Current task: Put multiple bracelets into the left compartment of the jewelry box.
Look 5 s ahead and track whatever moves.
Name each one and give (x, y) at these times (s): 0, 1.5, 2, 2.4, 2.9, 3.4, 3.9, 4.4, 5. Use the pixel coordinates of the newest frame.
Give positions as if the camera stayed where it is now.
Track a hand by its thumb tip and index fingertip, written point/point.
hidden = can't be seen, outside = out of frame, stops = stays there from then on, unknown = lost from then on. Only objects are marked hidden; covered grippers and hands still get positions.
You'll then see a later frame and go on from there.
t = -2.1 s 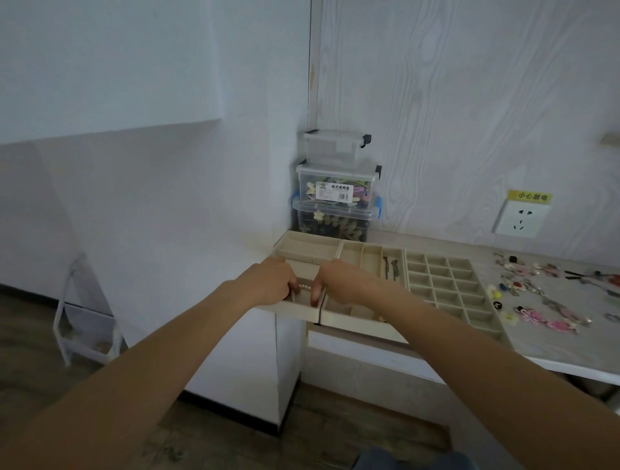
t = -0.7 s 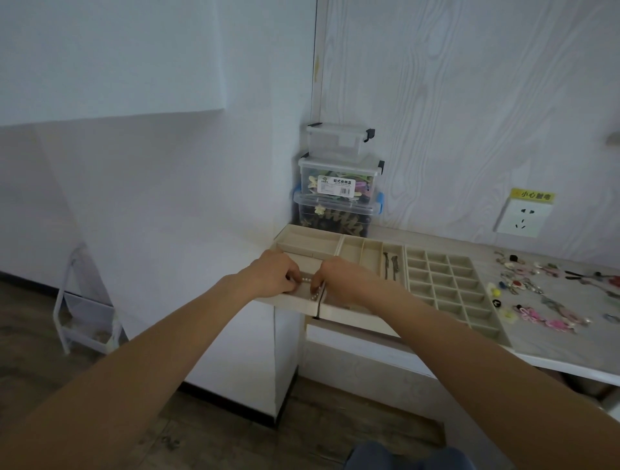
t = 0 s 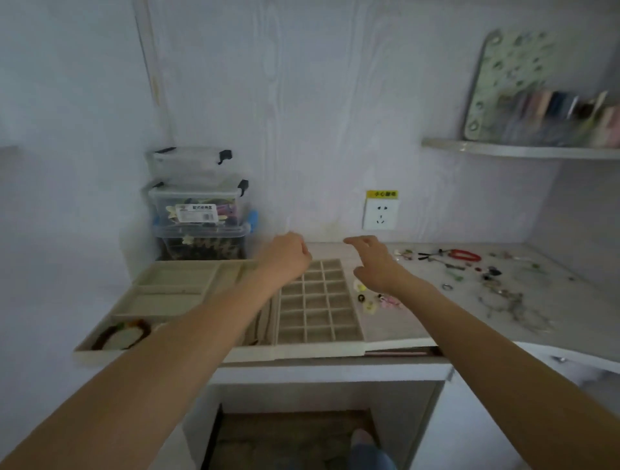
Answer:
red bead bracelet: (464, 255) (471, 211) (319, 239) (197, 268) (171, 300) (162, 302) (157, 300) stops
left hand: (306, 250)/(307, 252) (447, 199)/(448, 202) (293, 236)/(296, 236) (175, 268)/(181, 261) (137, 291)/(161, 288) (135, 305)/(170, 300) (119, 306)/(154, 301) (123, 306)/(147, 308) (116, 307)/(151, 301)
right hand: (360, 266)/(344, 238) (466, 216)/(464, 214) (328, 239)/(334, 230) (216, 268)/(213, 265) (190, 291)/(188, 287) (185, 296)/(177, 301) (173, 302)/(168, 304) (161, 302)/(162, 299) (168, 300)/(165, 300)

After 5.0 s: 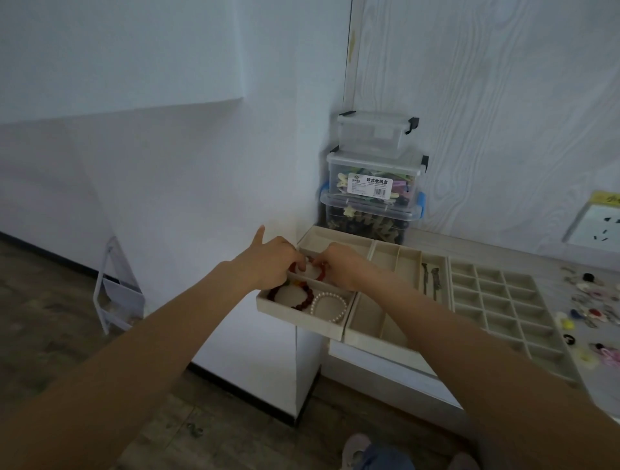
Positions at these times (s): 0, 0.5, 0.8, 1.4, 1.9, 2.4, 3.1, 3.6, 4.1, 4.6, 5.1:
pale pink crystal bracelet: outside outside outside outside outside outside outside outside outside (463, 228) (362, 240)
thin silver charm bangle: hidden hidden hidden hidden hidden outside outside outside (556, 273) (408, 241) (316, 247)
left hand: (279, 265)/(305, 266) (283, 266)/(297, 272) (306, 262)/(313, 259) (612, 286)/(616, 282) outside outside outside outside (619, 262)/(594, 263) (444, 220)/(440, 223) (340, 232)/(339, 235)
right hand: (320, 270)/(315, 268) (320, 273)/(321, 272) (350, 247)/(333, 241) outside outside outside outside outside outside (464, 217)/(463, 218) (374, 223)/(370, 225)

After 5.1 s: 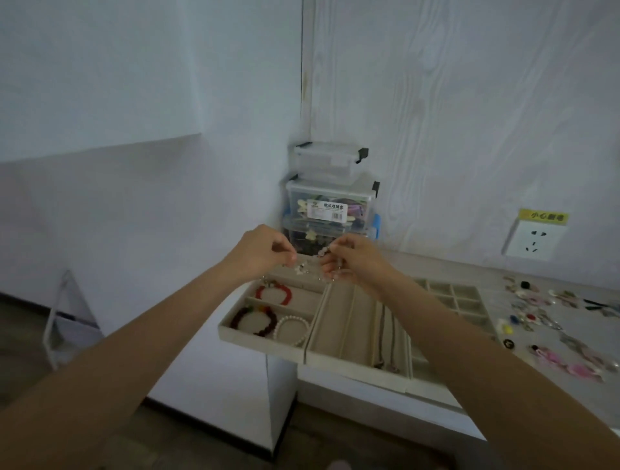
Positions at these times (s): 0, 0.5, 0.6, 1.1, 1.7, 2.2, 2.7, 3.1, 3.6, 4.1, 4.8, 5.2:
pale pink crystal bracelet: (318, 264) (304, 292) (305, 294) (304, 300) stops
thin silver charm bangle: (274, 272) hidden hidden hidden hidden hidden (288, 269) (288, 262) (293, 261) (303, 259) (294, 269) (293, 270)
left hand: (298, 257)/(297, 260) (294, 285)/(299, 284) (292, 287)/(300, 286) (283, 283)/(293, 289) (285, 289)/(300, 295) (286, 290)/(300, 292) (296, 251)/(304, 252) (287, 238)/(297, 241) (295, 242)/(301, 241) (289, 252)/(291, 252) (278, 270)/(286, 275) (278, 271)/(283, 278)
right hand: (330, 247)/(327, 248) (312, 271)/(310, 274) (308, 275)/(307, 276) (319, 277)/(308, 279) (321, 281)/(314, 286) (325, 282)/(316, 286) (317, 284)/(304, 287) (293, 272)/(285, 269) (290, 266)/(283, 258) (307, 262)/(305, 264) (307, 268)/(300, 266) (303, 273)/(296, 274)

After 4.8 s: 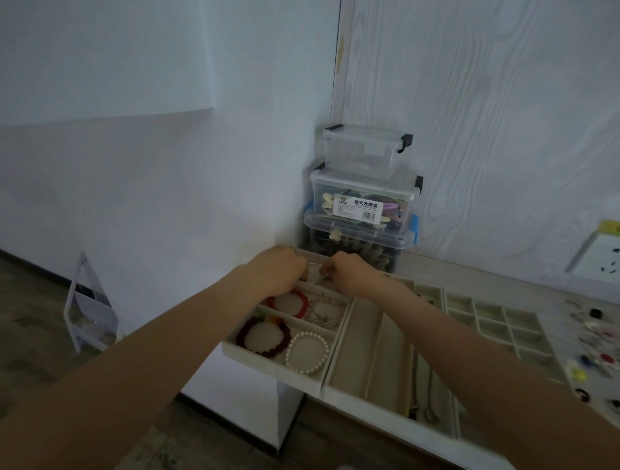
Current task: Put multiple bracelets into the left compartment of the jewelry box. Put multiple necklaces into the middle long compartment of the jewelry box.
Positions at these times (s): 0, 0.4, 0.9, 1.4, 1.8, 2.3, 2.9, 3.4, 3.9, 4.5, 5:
silver necklace with large pendant: outside outside outside outside outside outside outside outside outside (612, 301) (423, 318)
left hand: (296, 274)/(304, 279) (296, 275)/(301, 283) (298, 274)/(302, 280) (306, 276)/(320, 271) (398, 266)/(409, 261) (617, 353)/outside outside/(612, 352) outside outside (562, 251)/(572, 250) (402, 246)/(412, 248)
right hand: (329, 274)/(322, 269) (325, 279)/(316, 278) (327, 280)/(316, 277) (341, 279)/(321, 270) (464, 288)/(431, 264) outside outside outside outside outside (427, 333)/(437, 338)

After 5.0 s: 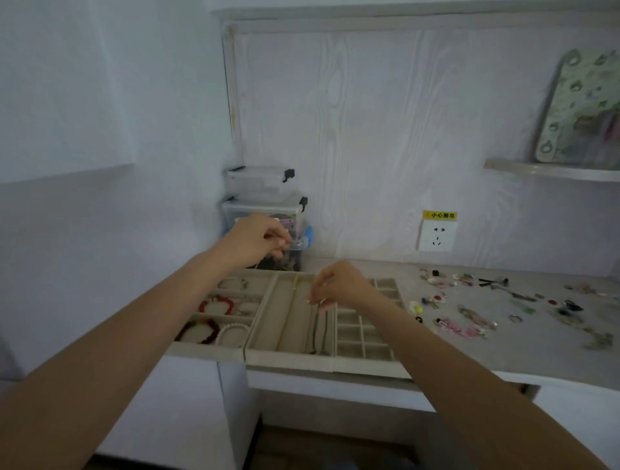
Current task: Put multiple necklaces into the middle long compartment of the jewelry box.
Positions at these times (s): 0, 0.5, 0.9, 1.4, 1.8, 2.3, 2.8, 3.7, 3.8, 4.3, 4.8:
silver necklace with large pendant: (302, 286) (275, 317) (272, 323) (286, 318) (288, 318) (287, 318) (287, 315) (291, 319) stops
left hand: (281, 241)/(290, 242) (267, 257)/(267, 255) (286, 258)/(293, 254) (286, 249)/(291, 246) (289, 240)/(303, 235) (287, 237)/(295, 230) (292, 235)/(296, 232) (282, 258)/(289, 250) (282, 260)/(294, 258) (275, 275)/(294, 272) (266, 280)/(289, 273)
right hand: (309, 297)/(313, 297) (285, 338)/(287, 337) (287, 295)/(282, 281) (290, 286)/(290, 285) (296, 262)/(291, 249) (290, 254)/(287, 247) (287, 245)/(285, 246) (299, 255)/(304, 255) (301, 262)/(304, 260) (303, 273)/(305, 273) (298, 279)/(292, 282)

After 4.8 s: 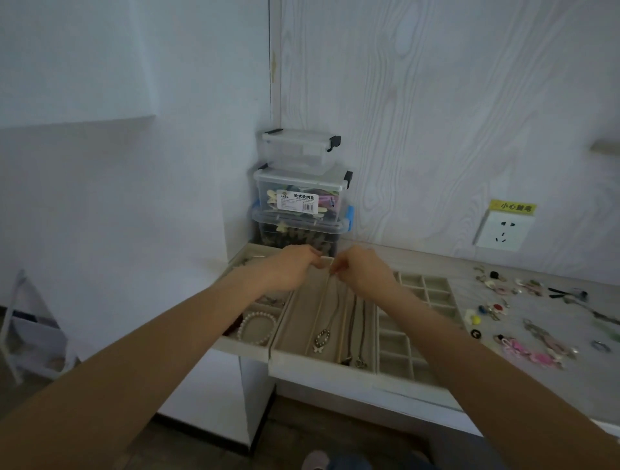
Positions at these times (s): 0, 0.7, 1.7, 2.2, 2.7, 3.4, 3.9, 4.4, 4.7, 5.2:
silver necklace with large pendant: (328, 322) (324, 353) (322, 353) (326, 325) (325, 325) (329, 320) stops
thin chain necklace: (542, 335) (542, 335) (542, 335) (542, 335) (542, 335) (542, 335) (542, 335) (536, 332) (548, 298) (530, 252)
left hand: (300, 266)/(326, 259) (278, 303)/(317, 286) (279, 311)/(320, 298) (302, 278)/(310, 279) (297, 268)/(314, 254) (349, 270)/(356, 265) (505, 307)/(506, 298) (519, 321)/(523, 326) (537, 289)/(538, 286) (528, 242)/(527, 242)
right hand: (336, 269)/(328, 270) (334, 341)/(320, 336) (336, 317)/(320, 320) (340, 279)/(336, 279) (342, 274)/(335, 273) (393, 270)/(381, 253) (547, 323)/(545, 326) (535, 329)/(548, 335) (549, 273)/(552, 279) (534, 237)/(538, 243)

